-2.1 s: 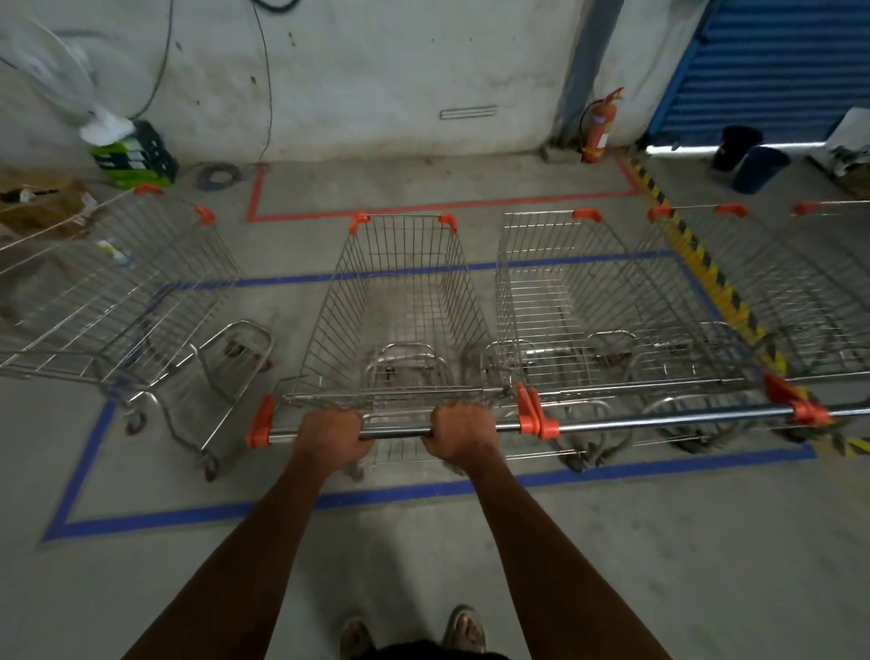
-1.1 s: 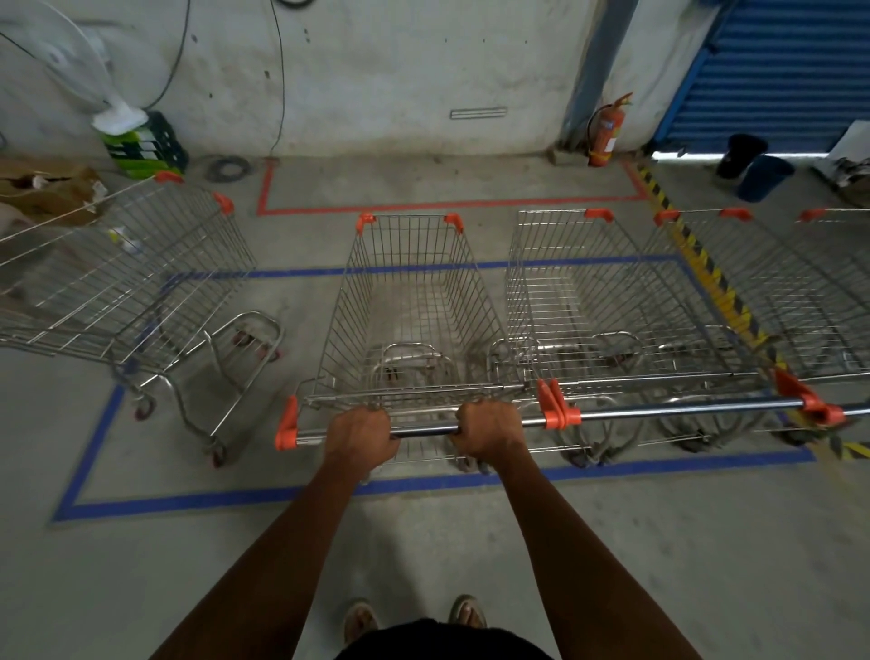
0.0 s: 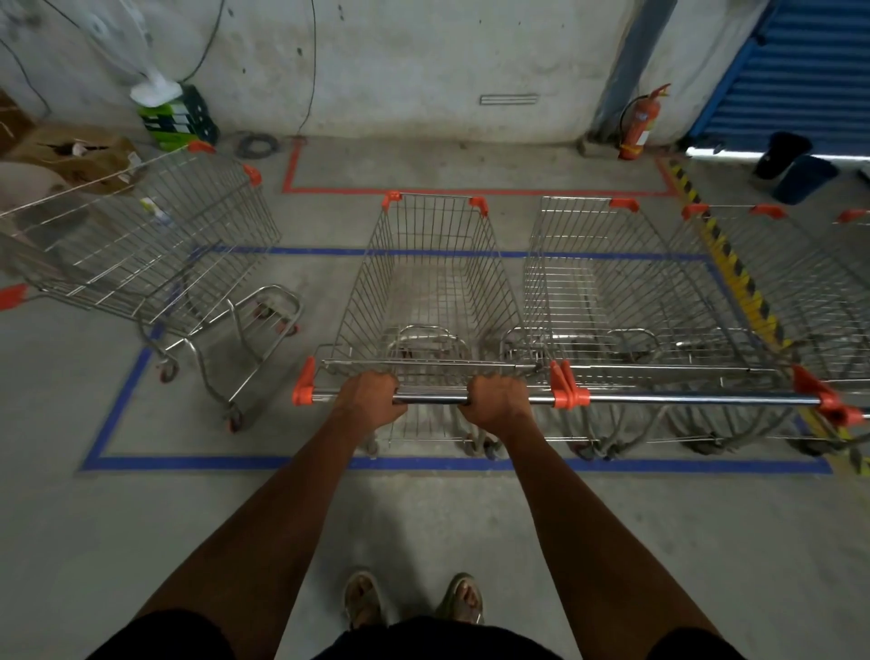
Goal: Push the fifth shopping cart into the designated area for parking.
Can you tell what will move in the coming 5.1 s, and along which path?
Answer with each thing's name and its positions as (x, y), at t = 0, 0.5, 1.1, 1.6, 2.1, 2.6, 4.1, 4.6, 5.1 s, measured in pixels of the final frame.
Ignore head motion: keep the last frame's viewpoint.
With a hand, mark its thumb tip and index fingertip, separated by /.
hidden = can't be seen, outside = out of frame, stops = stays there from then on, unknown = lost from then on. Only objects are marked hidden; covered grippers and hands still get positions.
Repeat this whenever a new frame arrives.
wire shopping cart with orange corners: (160, 245) (160, 245) (160, 245) (160, 245) (161, 247) (182, 249) (241, 272) (256, 295) (258, 299)
left hand: (404, 404)/(389, 397) (379, 405)/(368, 379) (112, 409)/(109, 390) outside outside outside (106, 335)/(103, 332) (111, 387)/(108, 378) (120, 395)/(121, 387)
right hand: (460, 400)/(479, 401) (410, 388)/(432, 377) (155, 364)/(174, 364) outside outside outside (155, 330)/(178, 327) (159, 383)/(191, 382) (177, 395)/(202, 393)

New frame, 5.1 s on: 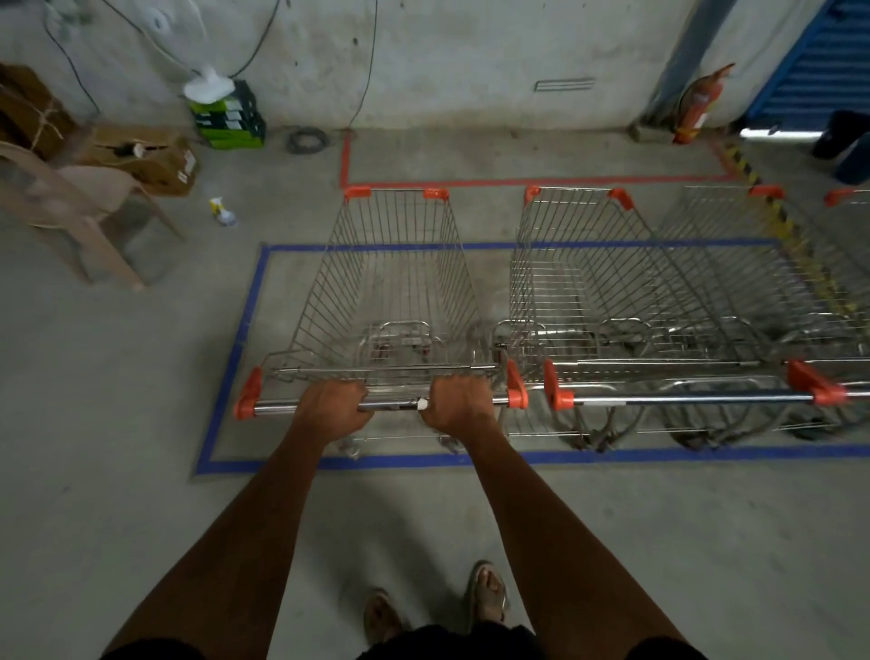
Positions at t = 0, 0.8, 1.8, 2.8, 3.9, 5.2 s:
wire shopping cart with orange corners: (390, 299) (403, 302) (405, 296) (408, 285) (397, 281) (400, 277)
left hand: (369, 406)/(358, 398) (393, 408)/(376, 404) (395, 404)/(376, 399) (395, 380)/(375, 377) (389, 377)/(371, 375) (387, 369)/(368, 367)
right hand: (426, 404)/(445, 401) (449, 406)/(467, 401) (456, 409)/(459, 388) (482, 385)/(481, 368) (477, 373)/(472, 356) (472, 369)/(466, 352)

